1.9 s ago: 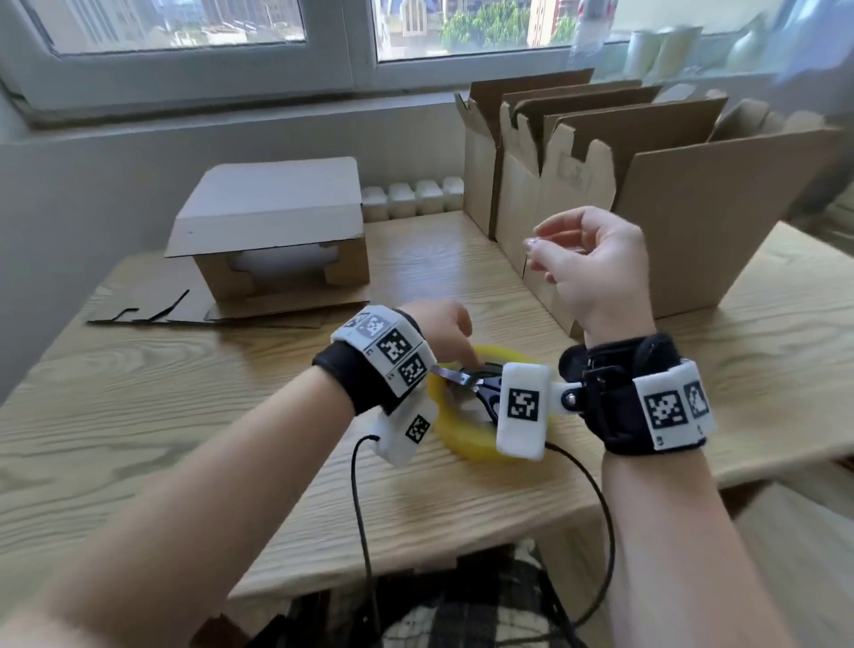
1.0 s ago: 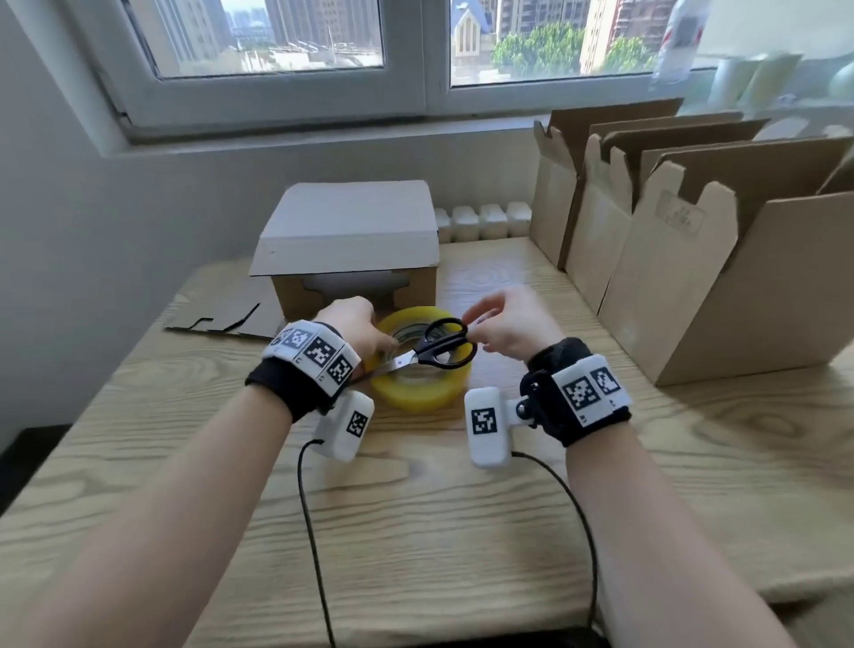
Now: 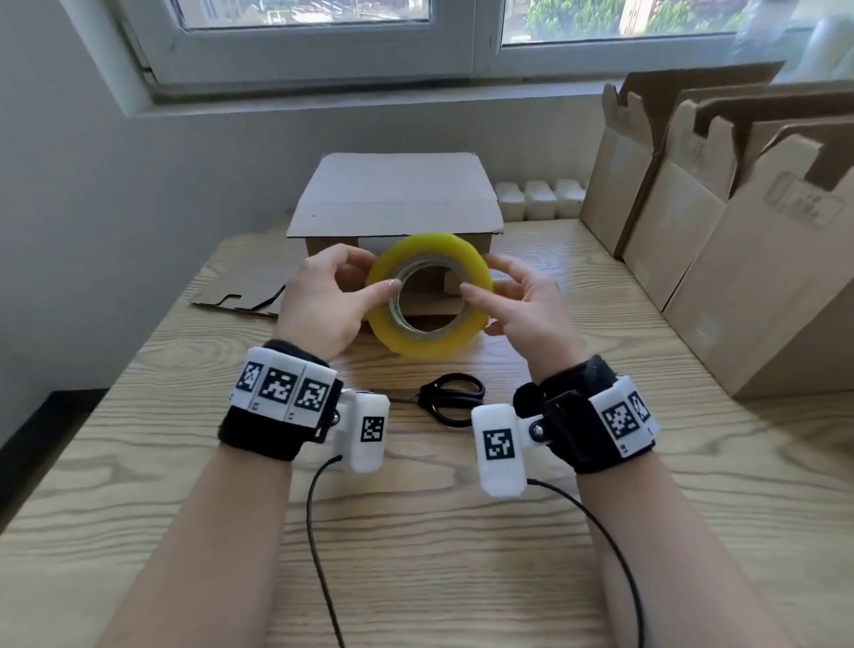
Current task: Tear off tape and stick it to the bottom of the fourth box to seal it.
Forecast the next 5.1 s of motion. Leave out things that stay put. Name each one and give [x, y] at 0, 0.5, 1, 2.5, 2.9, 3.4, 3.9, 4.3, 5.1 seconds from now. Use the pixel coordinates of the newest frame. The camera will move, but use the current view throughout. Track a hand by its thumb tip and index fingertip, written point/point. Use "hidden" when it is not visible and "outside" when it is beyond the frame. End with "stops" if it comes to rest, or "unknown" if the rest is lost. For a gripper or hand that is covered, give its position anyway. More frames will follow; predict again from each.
yellow tape roll: [430, 295] [454, 281] [458, 329] [453, 340] [458, 336] [461, 334] [469, 341] [439, 345] [454, 346]
left hand: [399, 282]/[380, 268] [415, 252]/[435, 279] [437, 275]/[426, 315] [425, 287]/[456, 298] [421, 291]/[452, 292] [427, 299]/[460, 287] [451, 297]/[468, 296] [428, 289]/[443, 298] [448, 290]/[463, 291]
right hand: [464, 287]/[480, 255] [518, 264]/[505, 290] [475, 261]/[461, 275] [457, 272]/[450, 272] [472, 268]/[460, 272] [488, 267]/[470, 273] [479, 283]/[473, 277] [464, 309]/[442, 296] [457, 306]/[442, 310]

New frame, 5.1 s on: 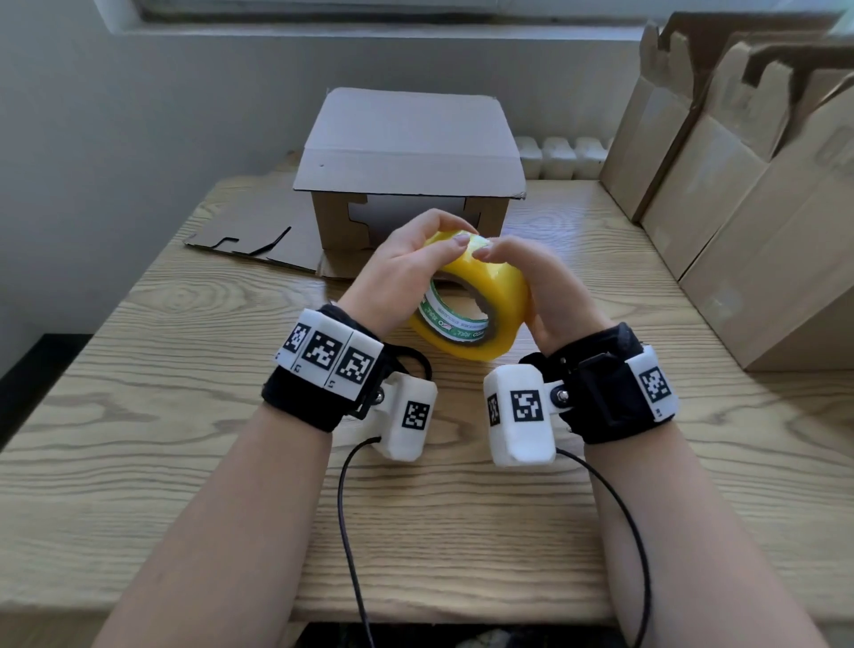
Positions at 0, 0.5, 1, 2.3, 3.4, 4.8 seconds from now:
left hand: [466, 236]/[480, 240] [459, 239]/[474, 243] [461, 239]/[476, 241] [474, 225]/[478, 237] [470, 231]/[478, 239] [464, 263]/[482, 261]
right hand: [474, 255]/[456, 260] [465, 262]/[448, 257] [468, 258]/[447, 255] [480, 263]/[456, 253] [473, 254]/[461, 253] [491, 218]/[498, 276]

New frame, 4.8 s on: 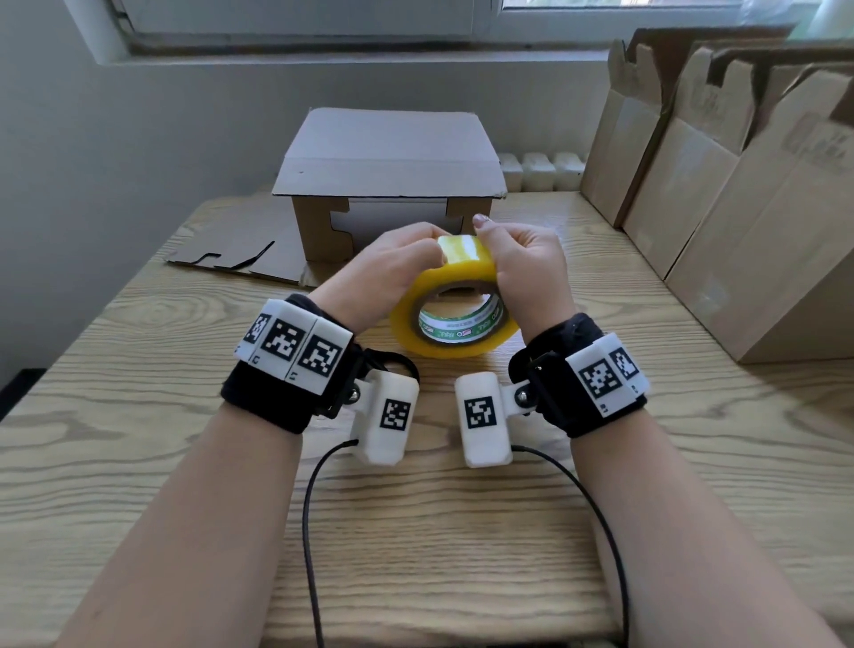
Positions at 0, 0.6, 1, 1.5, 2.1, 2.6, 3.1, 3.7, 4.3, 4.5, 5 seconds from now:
left hand: [445, 256]/[465, 257] [455, 252]/[469, 255] [464, 253]/[476, 249] [452, 257]/[466, 252] [457, 258]/[471, 248] [452, 253]/[466, 254] [434, 245]/[454, 253] [445, 246]/[463, 249] [429, 250]/[466, 235] [438, 244]/[465, 243] [439, 238]/[469, 234]
right hand: [472, 213]/[482, 273] [475, 216]/[473, 252] [477, 220]/[480, 258] [475, 222]/[474, 257] [473, 223]/[469, 251] [471, 225]/[478, 260] [465, 222]/[464, 262] [479, 217]/[478, 247] [471, 215]/[466, 251] [477, 217]/[474, 252] [475, 217]/[476, 270]

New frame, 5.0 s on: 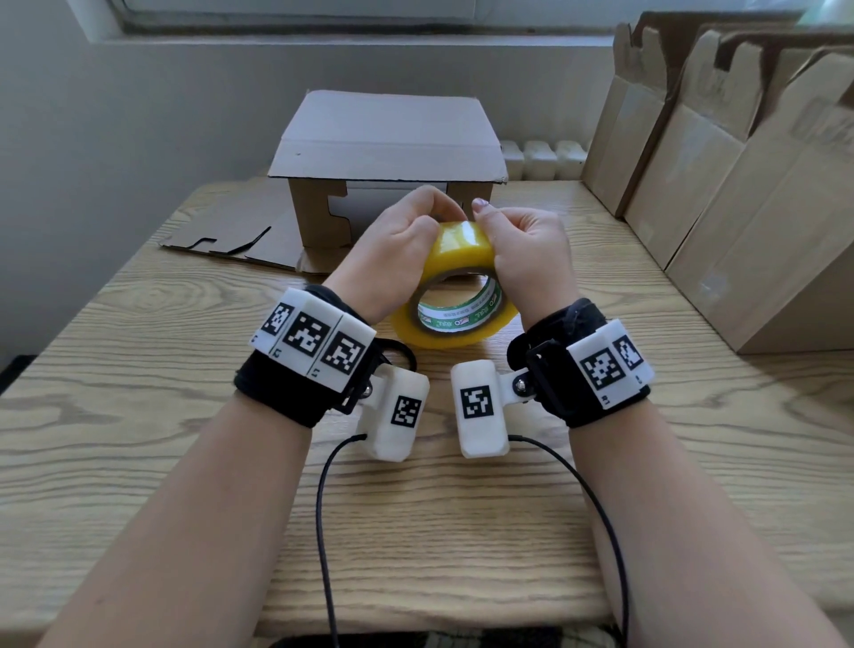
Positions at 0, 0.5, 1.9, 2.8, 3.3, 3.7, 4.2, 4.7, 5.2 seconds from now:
yellow tape roll: [455, 287] [458, 285] [474, 257] [455, 256] [443, 250] [463, 256] [455, 252] [464, 257] [455, 263]
left hand: [438, 221]/[469, 219] [434, 223]/[465, 211] [449, 196]/[457, 248] [456, 202]/[449, 227] [443, 200]/[416, 194] [474, 224]/[448, 182] [441, 177]/[446, 206] [464, 201]/[447, 189] [467, 199]/[441, 181]
right hand: [475, 201]/[475, 256] [479, 199]/[493, 249] [495, 194]/[494, 213] [470, 216]/[451, 187] [462, 213]/[449, 188] [486, 211]/[469, 186] [481, 203]/[463, 180] [485, 209]/[468, 189] [469, 215]/[451, 194]

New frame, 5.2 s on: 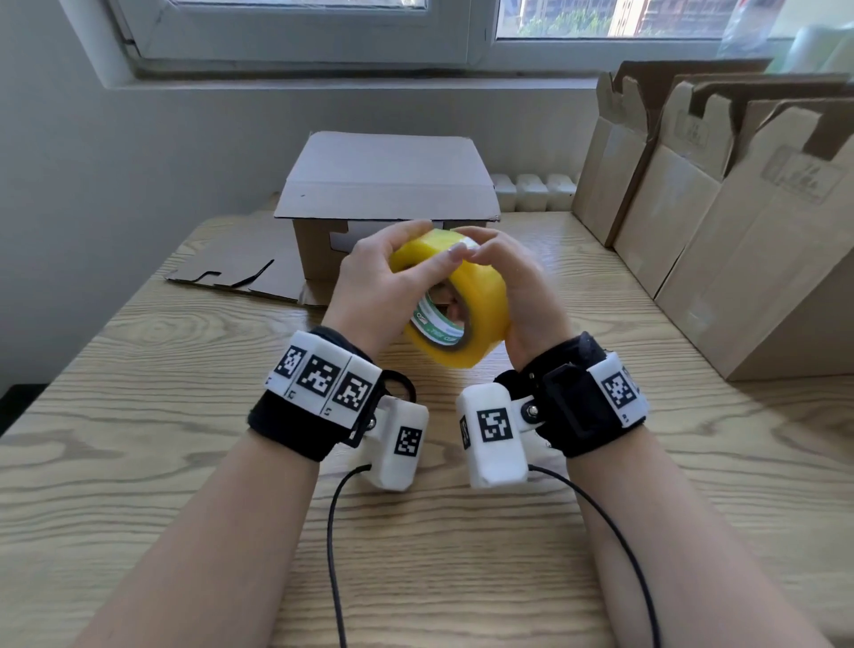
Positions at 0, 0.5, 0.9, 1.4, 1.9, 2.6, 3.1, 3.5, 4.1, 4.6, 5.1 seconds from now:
yellow tape roll: [452, 298] [461, 291] [441, 300] [437, 319] [439, 317] [438, 318] [439, 320] [435, 318] [469, 321] stops
left hand: [463, 241]/[438, 221] [427, 218]/[440, 222] [420, 217]/[420, 244] [441, 240]/[423, 269] [430, 236]/[430, 276] [422, 248]/[430, 267] [419, 250]/[427, 264] [419, 245]/[428, 265] [471, 266]/[466, 274] [450, 274]/[474, 264] [460, 269]/[466, 279]
right hand: [465, 255]/[448, 234] [484, 248]/[463, 231] [459, 255]/[440, 250] [433, 257]/[438, 287] [461, 259]/[443, 252] [459, 270]/[440, 253] [450, 274]/[439, 257] [456, 254]/[438, 251] [469, 245]/[470, 272] stops

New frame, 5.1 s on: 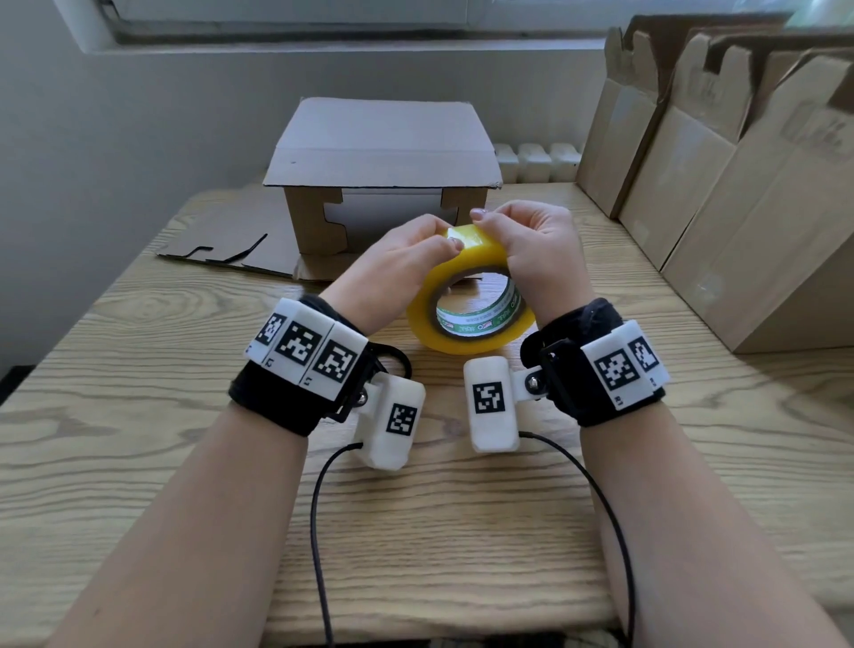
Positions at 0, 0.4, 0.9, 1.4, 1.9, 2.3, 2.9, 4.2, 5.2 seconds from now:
left hand: [459, 237]/[465, 249] [448, 244]/[462, 247] [459, 244]/[468, 245] [465, 241]/[470, 248] [457, 246]/[465, 240] [453, 246]/[470, 241] [457, 228]/[429, 238] [440, 261]/[447, 233] [427, 271]/[446, 253]
right hand: [472, 209]/[473, 240] [472, 208]/[473, 238] [472, 211]/[471, 236] [472, 211]/[469, 238] [473, 212]/[466, 232] [473, 212]/[469, 234] [467, 208]/[467, 232] [463, 210]/[468, 223] [448, 216]/[454, 236]

